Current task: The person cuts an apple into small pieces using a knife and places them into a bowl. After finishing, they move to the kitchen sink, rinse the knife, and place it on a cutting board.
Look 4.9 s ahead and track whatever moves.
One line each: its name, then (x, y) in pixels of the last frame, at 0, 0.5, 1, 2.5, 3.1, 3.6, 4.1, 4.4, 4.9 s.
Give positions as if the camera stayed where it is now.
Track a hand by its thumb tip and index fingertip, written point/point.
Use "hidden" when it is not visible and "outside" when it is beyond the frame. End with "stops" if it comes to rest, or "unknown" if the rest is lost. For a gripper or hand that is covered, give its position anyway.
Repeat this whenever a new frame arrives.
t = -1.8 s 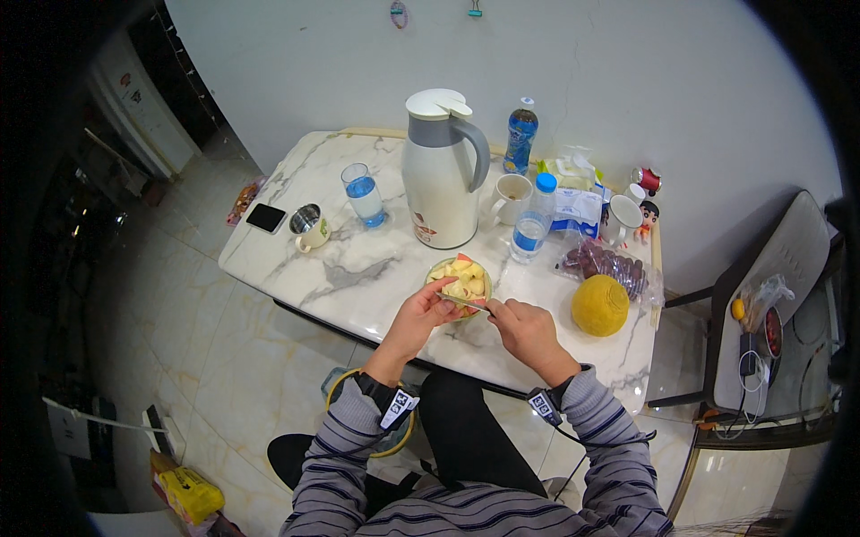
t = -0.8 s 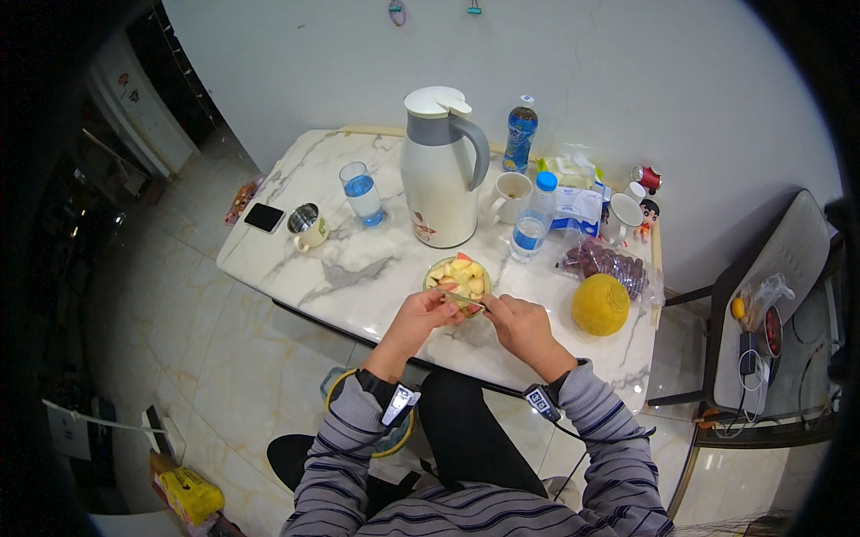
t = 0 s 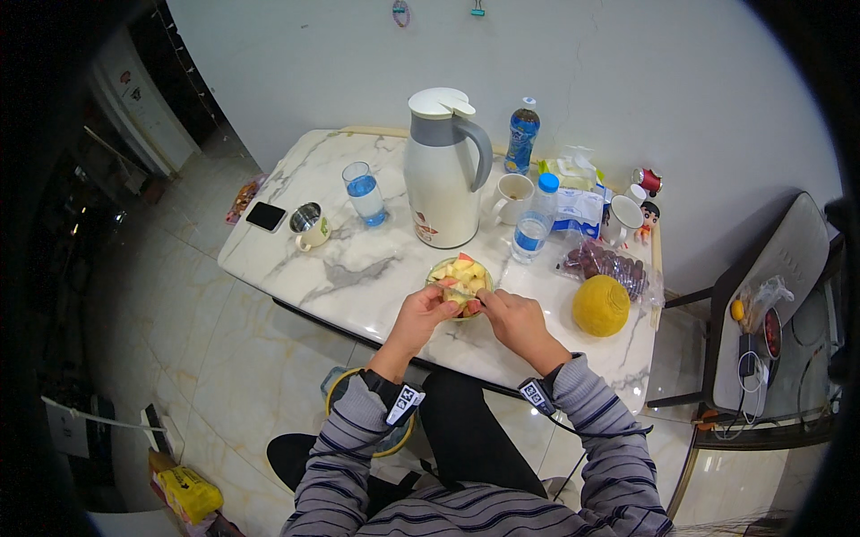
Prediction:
small black-handled knife: (473, 298) (458, 289) (481, 286) (515, 285) (486, 299) (358, 400) (368, 423) (370, 424) (374, 429)
apple piece: hidden hidden hidden hidden (410, 305) (332, 407) (339, 418) (341, 420) (348, 426)
left hand: (455, 301)/(460, 283) (454, 297)/(448, 279) (437, 300)/(444, 284) (472, 285)/(469, 265) (407, 315)/(415, 300) (327, 410)/(331, 393) (344, 428)/(337, 400) (356, 435)/(343, 403) (360, 442)/(351, 413)
right hand: (484, 310)/(483, 297) (472, 308)/(474, 293) (485, 302)/(490, 288) (521, 303)/(525, 290) (490, 327)/(490, 308) (372, 415)/(360, 400) (380, 424)/(368, 413) (386, 427)/(373, 415) (388, 430)/(377, 418)

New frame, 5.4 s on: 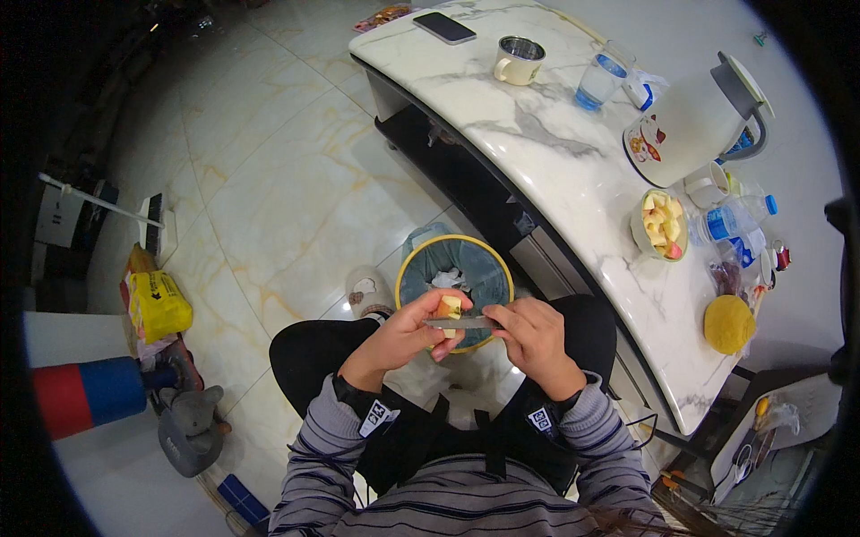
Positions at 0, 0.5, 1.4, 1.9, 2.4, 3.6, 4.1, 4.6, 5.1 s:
small black-handled knife: (474, 322) (478, 317) (480, 307) (513, 296) (588, 283) (665, 278) (659, 267) (662, 276) (679, 279)
apple piece: (449, 310) (458, 310) (459, 302) (464, 302) (533, 242) (649, 268) (648, 264) (650, 267) hidden
left hand: (450, 332)/(469, 302) (460, 335)/(475, 301) (474, 316)/(466, 286) (475, 318)/(467, 268) (537, 264)/(540, 229) (652, 261)/(648, 277) (654, 261)/(651, 273) (654, 276)/(647, 261) (641, 242)/(648, 226)
right hand: (489, 330)/(490, 308) (495, 327)/(496, 307) (498, 319)/(501, 299) (517, 305)/(515, 292) (597, 301)/(603, 282) (663, 297)/(674, 282) (659, 290)/(668, 279) (663, 296)/(667, 288) (680, 299)/(683, 293)

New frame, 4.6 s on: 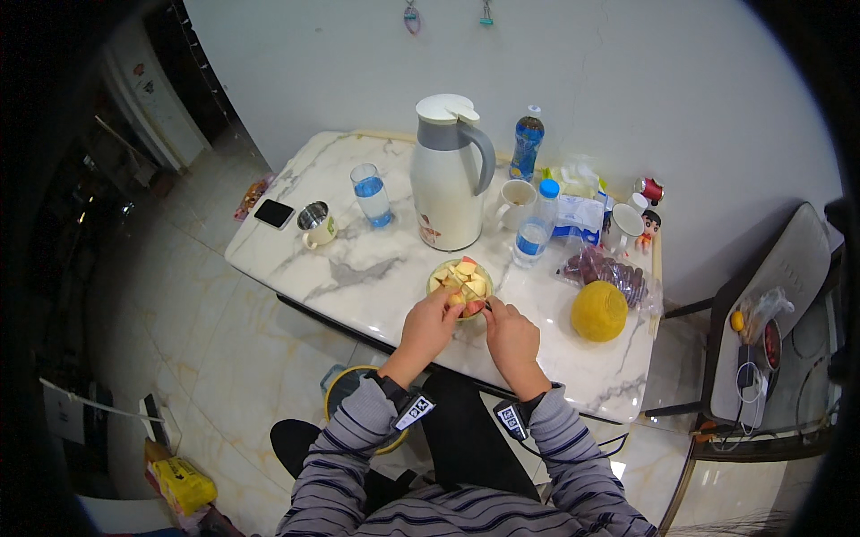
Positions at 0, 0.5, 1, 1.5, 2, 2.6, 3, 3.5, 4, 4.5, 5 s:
small black-handled knife: (478, 297) (496, 290) (512, 290) (510, 288) (488, 288) (481, 288) (479, 288) (475, 281) (471, 279) (487, 279) (513, 279)
apple piece: hidden hidden hidden (448, 267) (457, 266) (452, 274) (453, 279) (456, 281) (458, 283) (445, 280) (443, 274)
left hand: (461, 305)/(454, 295) (440, 284)/(444, 266) (441, 286)/(445, 269) (443, 268)/(447, 258) (452, 270)/(458, 258) (450, 268)/(455, 254) (452, 273)/(462, 274) (452, 269)/(460, 280) (455, 273)/(462, 274) (447, 280)/(452, 262) (439, 280)/(443, 264)
right hand: (486, 313)/(491, 302) (503, 307)/(509, 297) (518, 306)/(522, 296) (517, 303)/(520, 293) (491, 303)/(495, 285) (487, 304)/(492, 286) (487, 302)/(488, 284) (482, 294)/(485, 280) (480, 294)/(484, 280) (492, 294)/(497, 281) (518, 293)/(521, 282)

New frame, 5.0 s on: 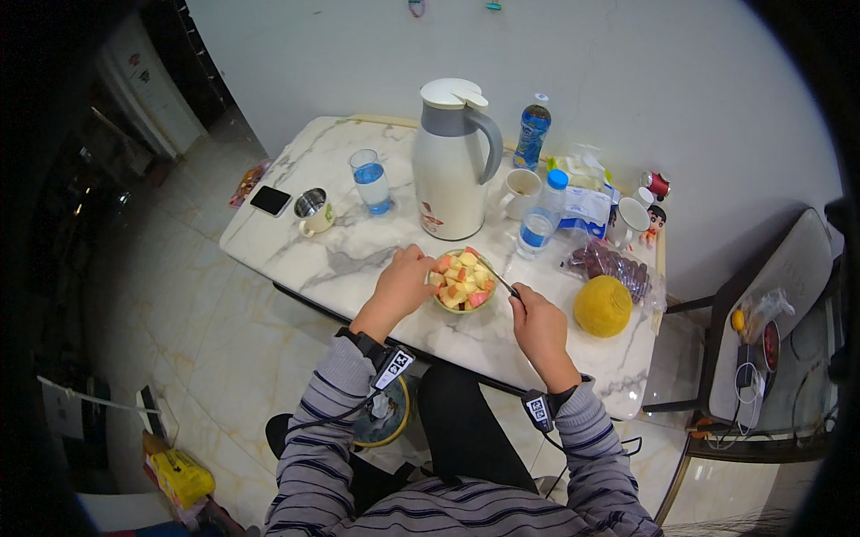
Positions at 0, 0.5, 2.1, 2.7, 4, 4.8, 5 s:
small black-handled knife: (508, 286) (513, 284) (399, 368) (436, 352) (580, 316) outside outside
small bowl of apple chunks: (462, 281) (462, 281) (462, 281) (462, 281) (534, 312) (803, 435) (793, 482)
left hand: (432, 284)/(436, 268) (467, 291)/(469, 277) (381, 408)/(375, 378) (384, 382)/(394, 377) (489, 324)/(501, 301) (789, 420)/(772, 411) (783, 459)/(773, 451)
right hand: (513, 301)/(516, 289) (519, 297)/(522, 287) (407, 377)/(407, 364) (438, 361)/(455, 359) (574, 332)/(570, 335) outside outside

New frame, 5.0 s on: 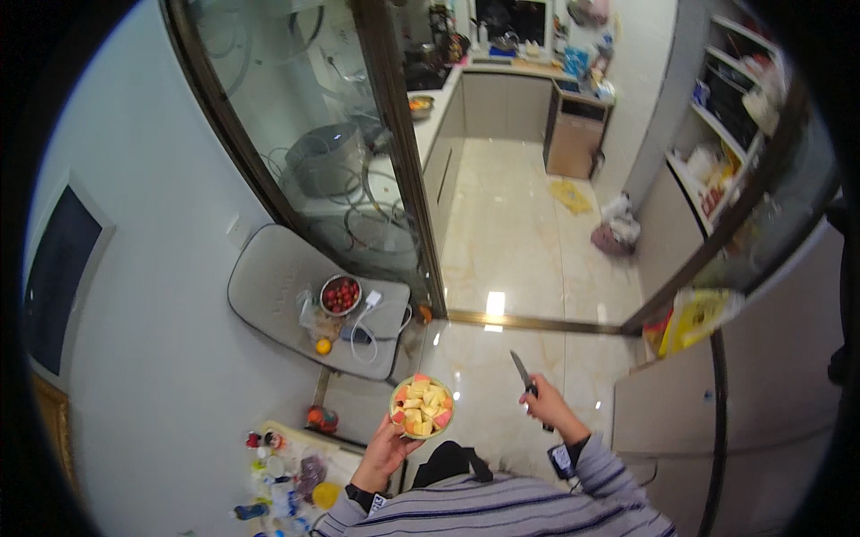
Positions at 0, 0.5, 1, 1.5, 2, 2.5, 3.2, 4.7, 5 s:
small black-handled knife: (528, 383) (561, 299) (561, 196) (530, 137) (522, 110) (523, 85) (526, 50) (534, 42) (534, 42)
small bowl of apple chunks: (422, 407) (465, 261) (451, 167) (403, 161) (395, 172) (406, 138) hidden hidden hidden
chrome faucet lever: hidden hidden hidden hidden hidden hidden (518, 13) (527, 29) (528, 31)
left hand: (399, 420)/(400, 396) (455, 287)/(452, 271) (446, 190)/(436, 191) (407, 182)/(391, 187) (395, 194)/(385, 201) (435, 135)/(433, 147) (482, 53)/(483, 55) (504, 34)/(507, 36) (505, 33)/(509, 35)
right hand: (520, 390)/(522, 375) (560, 311)/(561, 296) (562, 202)/(561, 196) (534, 140)/(530, 137) (524, 111)/(521, 110) (524, 86)/(521, 86) (528, 52)/(527, 50) (532, 40)/(535, 40) (532, 40)/(536, 41)

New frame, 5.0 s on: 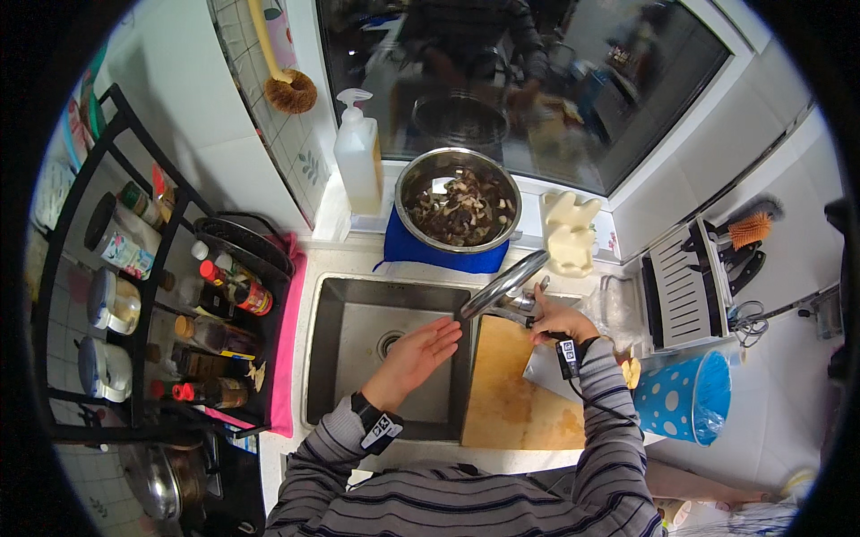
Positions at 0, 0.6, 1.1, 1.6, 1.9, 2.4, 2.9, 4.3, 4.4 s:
small black-handled knife: (535, 326) (482, 353) (446, 356) (443, 335) (444, 342) (440, 341) (453, 341) (731, 272) (730, 266)
left hand: (433, 329)/(449, 320) (422, 339)/(422, 336) (431, 336)/(439, 341) (366, 306)/(378, 316) (422, 328)/(426, 333) (413, 323)/(417, 332) (407, 315)/(412, 320) (391, 355)/(384, 347) (389, 356)/(383, 349)
right hand: (534, 333)/(542, 291) (483, 358)/(480, 345) (442, 363)/(444, 355) (454, 353)/(449, 340) (447, 350)/(442, 336) (531, 279)/(550, 269) (473, 358)/(475, 350) (739, 262)/(745, 268) (740, 259)/(747, 261)

